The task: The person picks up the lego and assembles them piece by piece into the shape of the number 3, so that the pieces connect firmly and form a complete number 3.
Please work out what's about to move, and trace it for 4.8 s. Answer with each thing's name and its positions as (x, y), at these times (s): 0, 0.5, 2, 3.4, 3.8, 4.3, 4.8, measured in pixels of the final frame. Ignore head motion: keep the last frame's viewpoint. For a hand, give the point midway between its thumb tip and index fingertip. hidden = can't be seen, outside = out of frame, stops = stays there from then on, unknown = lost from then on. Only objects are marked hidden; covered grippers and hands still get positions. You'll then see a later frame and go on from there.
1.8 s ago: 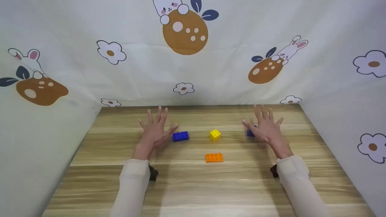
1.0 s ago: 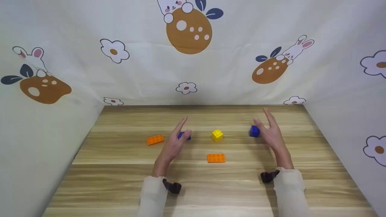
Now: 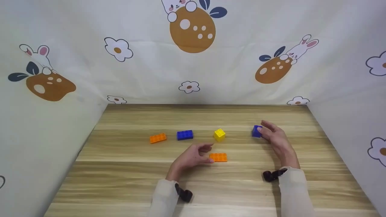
blue square lego brick: (257, 131) (257, 131) (243, 129) (225, 147) (224, 151) stops
right hand: (258, 126) (255, 130) (242, 128) (223, 149) (222, 153) stops

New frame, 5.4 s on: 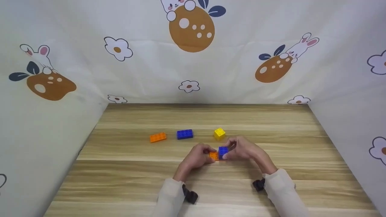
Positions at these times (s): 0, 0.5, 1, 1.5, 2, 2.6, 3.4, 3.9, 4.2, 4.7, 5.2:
long blue lego brick: (185, 134) (185, 134) (185, 134) (185, 134) (185, 134) (185, 134) (185, 134) (189, 128) (194, 126) (205, 133) (217, 145)
left hand: (213, 158) (214, 158) (213, 158) (213, 158) (200, 149) (181, 134) (181, 134) (185, 130) (190, 128) (201, 135) (214, 148)
right hand: (221, 155) (226, 141) (224, 150) (222, 156) stops

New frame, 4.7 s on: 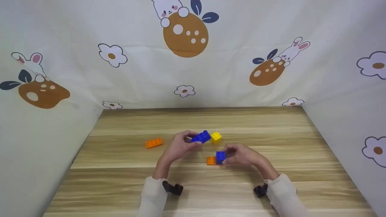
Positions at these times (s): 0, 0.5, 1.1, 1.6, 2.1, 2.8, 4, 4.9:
long blue lego brick: (201, 137) (214, 149) (216, 152) stops
left hand: (198, 139) (211, 153) (214, 155) (214, 154) (214, 155) (214, 155) (214, 156) (207, 155)

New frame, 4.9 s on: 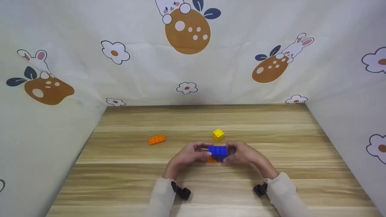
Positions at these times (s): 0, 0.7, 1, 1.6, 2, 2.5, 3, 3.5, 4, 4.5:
yellow square lego brick: (218, 134) (218, 134) (218, 134) (218, 134) (218, 135) (219, 134) (222, 133) (223, 136) (223, 142) (223, 144)
right hand: (223, 160) (223, 151) (221, 136) (215, 132) (215, 135) (216, 135) (219, 134) (220, 137) (220, 143) (220, 146)

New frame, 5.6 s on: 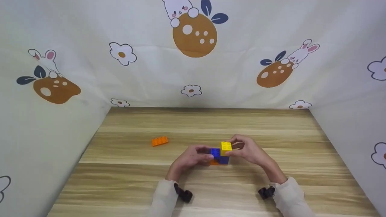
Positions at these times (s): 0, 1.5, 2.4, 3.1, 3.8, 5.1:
flat orange lego plate: (160, 141) (160, 141) (160, 141) (160, 141) (160, 141) (187, 136)
left hand: (211, 155) (190, 150) (155, 141) (155, 142) (156, 144) (184, 139)

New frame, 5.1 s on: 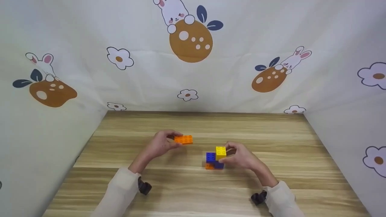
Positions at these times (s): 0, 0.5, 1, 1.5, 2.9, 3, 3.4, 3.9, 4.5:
flat orange lego plate: (183, 140) (199, 144) (213, 147) (216, 149) stops
left hand: (180, 142) (195, 146) (209, 149) (212, 150) (215, 150) stops

